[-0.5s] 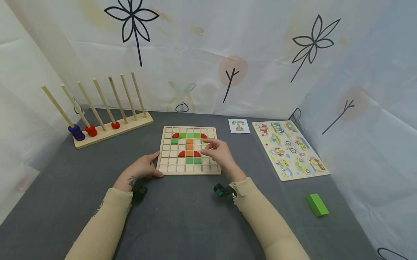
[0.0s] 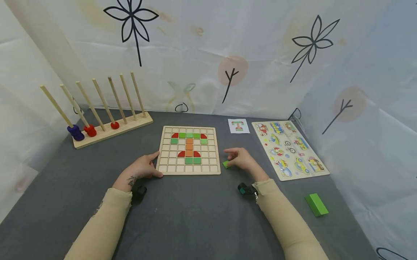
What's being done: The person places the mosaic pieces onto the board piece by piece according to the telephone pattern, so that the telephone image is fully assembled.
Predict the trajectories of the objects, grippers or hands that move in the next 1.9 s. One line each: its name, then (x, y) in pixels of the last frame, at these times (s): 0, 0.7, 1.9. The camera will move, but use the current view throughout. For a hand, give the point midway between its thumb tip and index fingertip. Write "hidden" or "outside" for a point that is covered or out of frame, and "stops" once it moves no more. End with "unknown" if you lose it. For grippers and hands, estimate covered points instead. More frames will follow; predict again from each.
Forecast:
green square mosaic tile: (225, 165) (227, 162) (185, 154)
right hand: (224, 159) (228, 165) (184, 155)

